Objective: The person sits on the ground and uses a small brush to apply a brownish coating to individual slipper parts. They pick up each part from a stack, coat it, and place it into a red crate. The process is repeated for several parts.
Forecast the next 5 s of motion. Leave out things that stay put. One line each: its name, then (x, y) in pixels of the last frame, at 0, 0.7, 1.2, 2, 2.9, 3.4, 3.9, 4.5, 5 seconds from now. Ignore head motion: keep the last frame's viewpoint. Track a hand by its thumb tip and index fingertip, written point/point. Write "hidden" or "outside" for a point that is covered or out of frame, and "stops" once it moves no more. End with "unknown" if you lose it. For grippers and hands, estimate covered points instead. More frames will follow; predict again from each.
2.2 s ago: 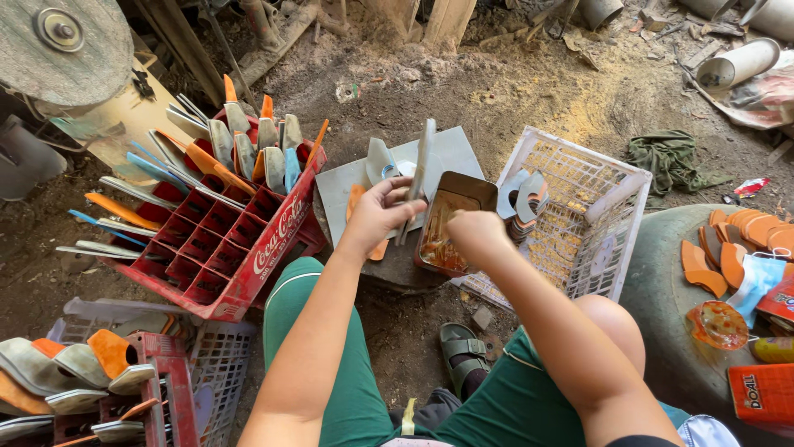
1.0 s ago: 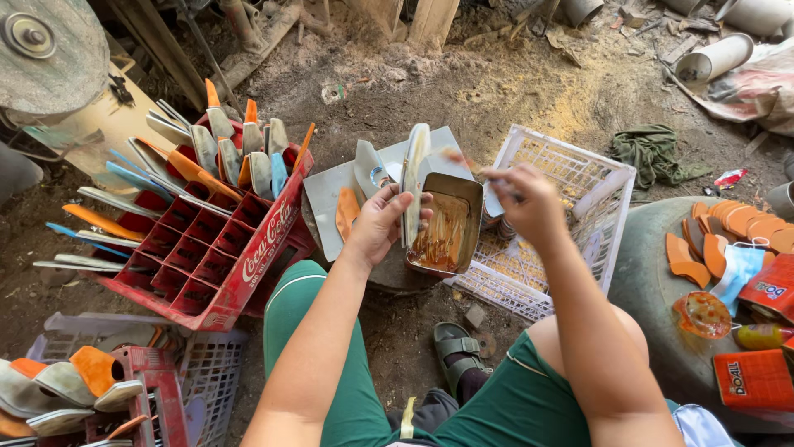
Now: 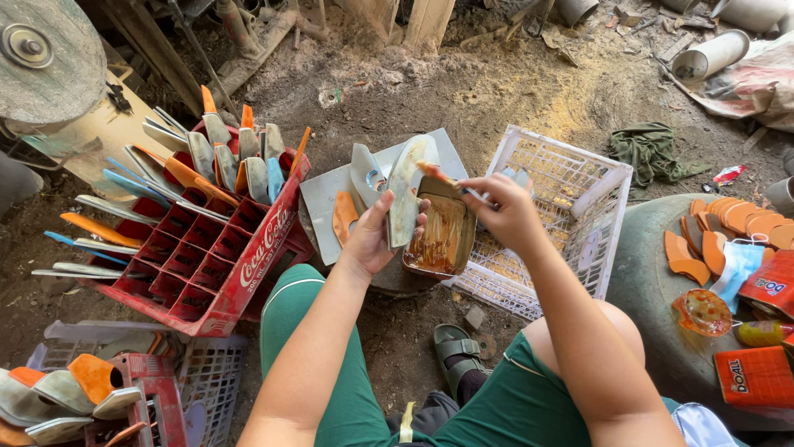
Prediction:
grey curved slipper part: (406, 189) (408, 186) (402, 183) (399, 184) (400, 182) (407, 193) (390, 185) (343, 172) (204, 199)
small blue-handled brush: (452, 183) (461, 156) (466, 161) (463, 177) (464, 159) (453, 175) (470, 185) (449, 212) (433, 233)
left hand: (385, 192)/(412, 189) (390, 200)/(415, 191) (383, 197)/(412, 190) (377, 192)/(410, 188) (378, 191)/(411, 186) (388, 204)/(419, 196) (369, 206)/(403, 191) (327, 219)/(326, 188) (155, 213)/(170, 196)
right hand: (471, 198)/(465, 189) (464, 180)/(463, 171) (471, 184)/(474, 174) (475, 189)/(470, 178) (466, 181)/(468, 170) (463, 179)/(466, 166) (477, 194)/(477, 185) (441, 234)/(441, 235) (426, 213)/(420, 204)

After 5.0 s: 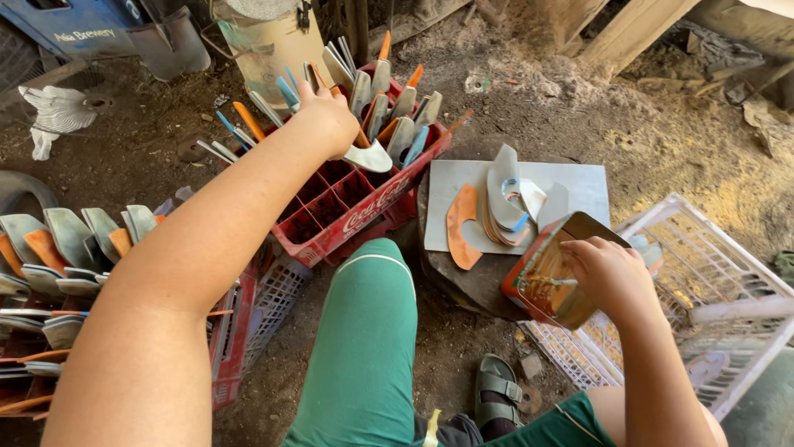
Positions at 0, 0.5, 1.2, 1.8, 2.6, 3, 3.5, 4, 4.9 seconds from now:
grey curved slipper part: (363, 153) (388, 164) (378, 131) (376, 142) (374, 157) stops
small blue-handled brush: (566, 282) (581, 275) (581, 275) (581, 275) (581, 275) (581, 275) (581, 275) (602, 269) (643, 258)
orange curved slipper part: (458, 227) (458, 227) (458, 227) (458, 227) (458, 227) (457, 218) (495, 185) (497, 244) (500, 226)
left hand: (325, 150)/(339, 139) (389, 140)/(397, 129) (361, 145)/(386, 142) (382, 163)/(384, 158) (358, 154)/(366, 138) (435, 186)/(417, 157) (508, 215)/(516, 211) (508, 277)/(512, 273) (506, 259)/(512, 251)
right hand: (568, 259)/(565, 246) (550, 222)/(544, 212) (491, 227)/(486, 219) (471, 254)/(468, 248) (455, 269)/(456, 257) (442, 258)/(457, 222) (587, 277)/(583, 267) (596, 292)/(593, 289) (677, 291)/(671, 273)

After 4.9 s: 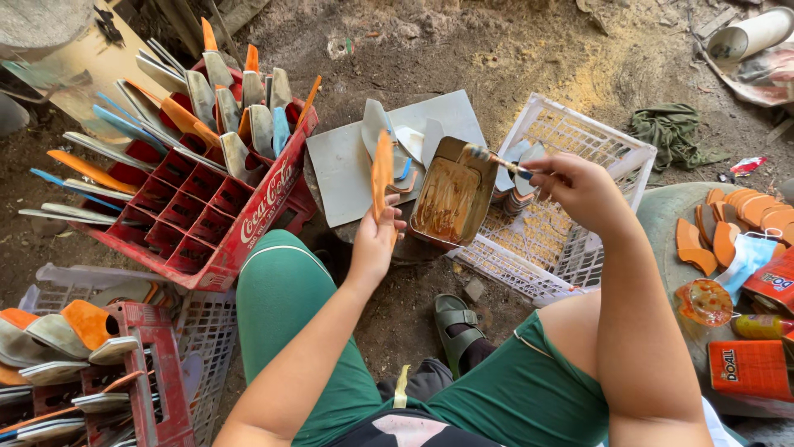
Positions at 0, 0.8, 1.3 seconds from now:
small blue-handled brush: (501, 163) (467, 164) (468, 159)
orange curved slipper part: (381, 180) (430, 163) (426, 154)
left hand: (390, 210)/(397, 200) (412, 172)/(424, 187) (406, 172)/(418, 186)
right hand: (533, 182)/(525, 168) (487, 185)/(482, 172) (482, 183)/(480, 167)

